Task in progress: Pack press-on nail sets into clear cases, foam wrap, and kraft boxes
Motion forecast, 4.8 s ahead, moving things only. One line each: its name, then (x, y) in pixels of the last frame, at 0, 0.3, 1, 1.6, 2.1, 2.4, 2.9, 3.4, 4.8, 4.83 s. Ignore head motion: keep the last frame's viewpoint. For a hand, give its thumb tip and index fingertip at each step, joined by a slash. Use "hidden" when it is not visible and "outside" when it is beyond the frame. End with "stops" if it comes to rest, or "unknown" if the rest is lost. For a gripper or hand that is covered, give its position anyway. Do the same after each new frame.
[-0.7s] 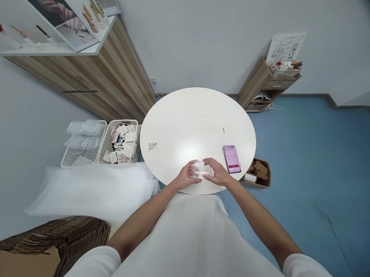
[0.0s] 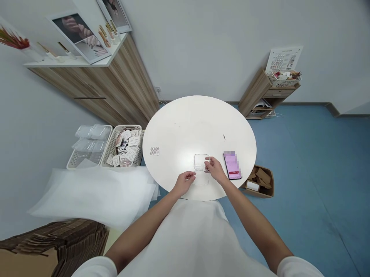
clear hinged plastic case: (201, 170) (199, 168) (197, 162) (198, 160) stops
card of press-on nails: (154, 152) (154, 152) (154, 152) (154, 152) (154, 152) (154, 152) (154, 152) (155, 152) (199, 163) (199, 163)
left hand: (195, 177)/(196, 176) (193, 176)/(194, 174) (192, 166)/(191, 163) (192, 168)/(192, 161) (177, 174)/(178, 168) (151, 162)/(150, 155) (152, 157)/(152, 148) (151, 158)/(152, 149) (195, 171)/(195, 160) (195, 171)/(195, 160)
right hand: (206, 162)/(205, 160) (208, 167)/(208, 161) (201, 170)/(201, 165) (204, 170)/(203, 164) (205, 173)/(205, 164) (175, 166)/(174, 159) (160, 156)/(161, 147) (160, 157)/(161, 147) (203, 170)/(202, 159) (203, 170)/(202, 159)

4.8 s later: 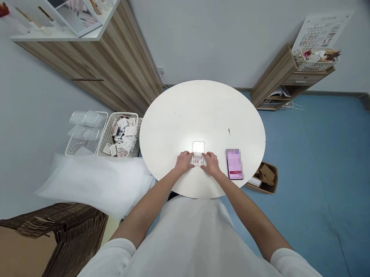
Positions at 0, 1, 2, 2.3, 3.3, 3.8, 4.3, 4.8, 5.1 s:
clear hinged plastic case: (198, 153) (198, 155) (205, 165) (205, 168) (200, 172) (184, 168) (159, 154) (153, 143) (152, 143)
card of press-on nails: (198, 159) (197, 160) (203, 173) (204, 172) (200, 172) (184, 168) (157, 154) (155, 149) (154, 146)
left hand: (194, 166)/(194, 155) (192, 166)/(191, 159) (196, 173)/(196, 169) (197, 174)/(197, 170) (196, 179)/(193, 171) (178, 172)/(177, 165) (152, 158)/(153, 152) (149, 148)/(148, 142) (149, 151)/(144, 142)
right hand: (202, 166)/(202, 154) (204, 163)/(206, 154) (214, 162)/(210, 158) (214, 164)/(210, 161) (205, 179)/(207, 171) (186, 181)/(192, 162) (159, 161)/(159, 151) (155, 149)/(155, 140) (154, 151)/(156, 137)

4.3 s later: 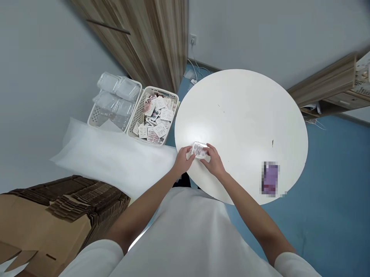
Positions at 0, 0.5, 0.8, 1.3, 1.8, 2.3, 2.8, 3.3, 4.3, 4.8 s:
clear hinged plastic case: (199, 151) (189, 134) stops
card of press-on nails: (199, 151) (195, 143) (193, 139) (189, 133) stops
white foam wrap sheet: (114, 160) (114, 160) (114, 160) (114, 160) (130, 159) (146, 156) (194, 149) (224, 153) (220, 150) (219, 149)
left hand: (194, 155)/(192, 147) (187, 140)/(184, 132) (186, 144)/(181, 132) (167, 182)/(161, 175) (142, 179)/(128, 173) (137, 172)/(126, 170) (180, 162)/(171, 153) (219, 164)/(218, 151) (216, 172)/(219, 160) (188, 143)/(183, 133)
right hand: (201, 159)/(202, 148) (192, 142)/(193, 132) (192, 144)/(196, 129) (179, 167)/(173, 163) (145, 163)/(143, 155) (142, 162)/(134, 161) (223, 168)/(217, 161) (249, 184)/(246, 177) (235, 182)/(234, 173) (215, 159)/(213, 150)

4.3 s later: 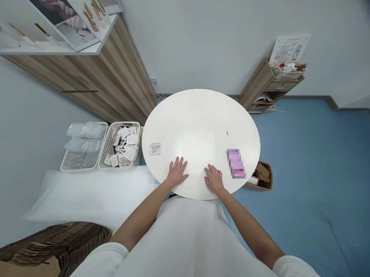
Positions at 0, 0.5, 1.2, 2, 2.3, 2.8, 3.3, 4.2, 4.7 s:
clear hinged plastic case: (156, 148) (156, 148) (176, 151) (199, 169) (198, 170) (198, 170) (198, 170) (197, 171) hidden
card of press-on nails: (156, 148) (156, 148) (176, 151) (199, 170) (198, 171) (198, 171) (198, 171) hidden hidden
left hand: (188, 174)/(188, 163) (154, 157)/(148, 150) (165, 153)/(167, 149) (194, 173)/(193, 168) (193, 190)/(193, 183) (189, 184)/(192, 183) (187, 180)/(190, 178) (195, 183)/(197, 175) (191, 190)/(195, 183)
right hand: (207, 178)/(205, 170) (180, 163)/(177, 156) (182, 160)/(181, 150) (208, 181)/(205, 172) (205, 192)/(202, 187) (206, 184)/(205, 186) (208, 183)/(208, 185) (200, 179)/(201, 175) (196, 191)/(195, 182)

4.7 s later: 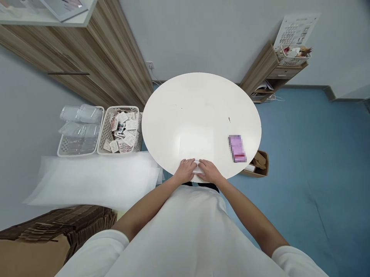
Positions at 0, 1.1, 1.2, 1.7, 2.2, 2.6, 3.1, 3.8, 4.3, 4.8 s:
left hand: (193, 173)/(197, 167) (190, 158)/(193, 155) (190, 158)/(193, 153) (192, 168)/(196, 158) (192, 159)/(192, 156) (179, 153)/(179, 153) (196, 166)/(199, 155) (202, 163)/(203, 154) (212, 160)/(205, 150) (202, 154)/(199, 152)
right hand: (198, 175)/(197, 166) (200, 157)/(200, 155) (201, 157)/(201, 153) (199, 169)/(198, 161) (201, 158)/(201, 158) (209, 153)/(210, 148) (211, 164)/(216, 158) (213, 148)/(215, 149) (209, 148)/(210, 146) (208, 151)/(207, 146)

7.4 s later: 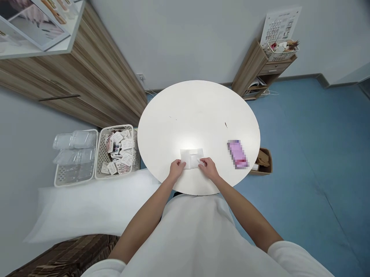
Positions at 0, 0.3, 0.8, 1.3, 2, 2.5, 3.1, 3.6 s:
white foam wrap sheet: (192, 158) (194, 159) (195, 157) (195, 158) (199, 168) (198, 164) stops
left hand: (185, 164)/(182, 166) (191, 162)/(189, 164) (199, 173)/(202, 165) (197, 172)/(197, 164) (195, 179)/(200, 172) (196, 166)/(193, 165) (196, 164)/(191, 160) (195, 166)/(192, 164)
right hand: (201, 165)/(200, 161) (203, 165)/(197, 162) (202, 163)/(200, 161) (201, 165)/(199, 163) (204, 178)/(198, 174) (201, 164)/(202, 163) (203, 166)/(205, 163) (202, 165)/(205, 166)

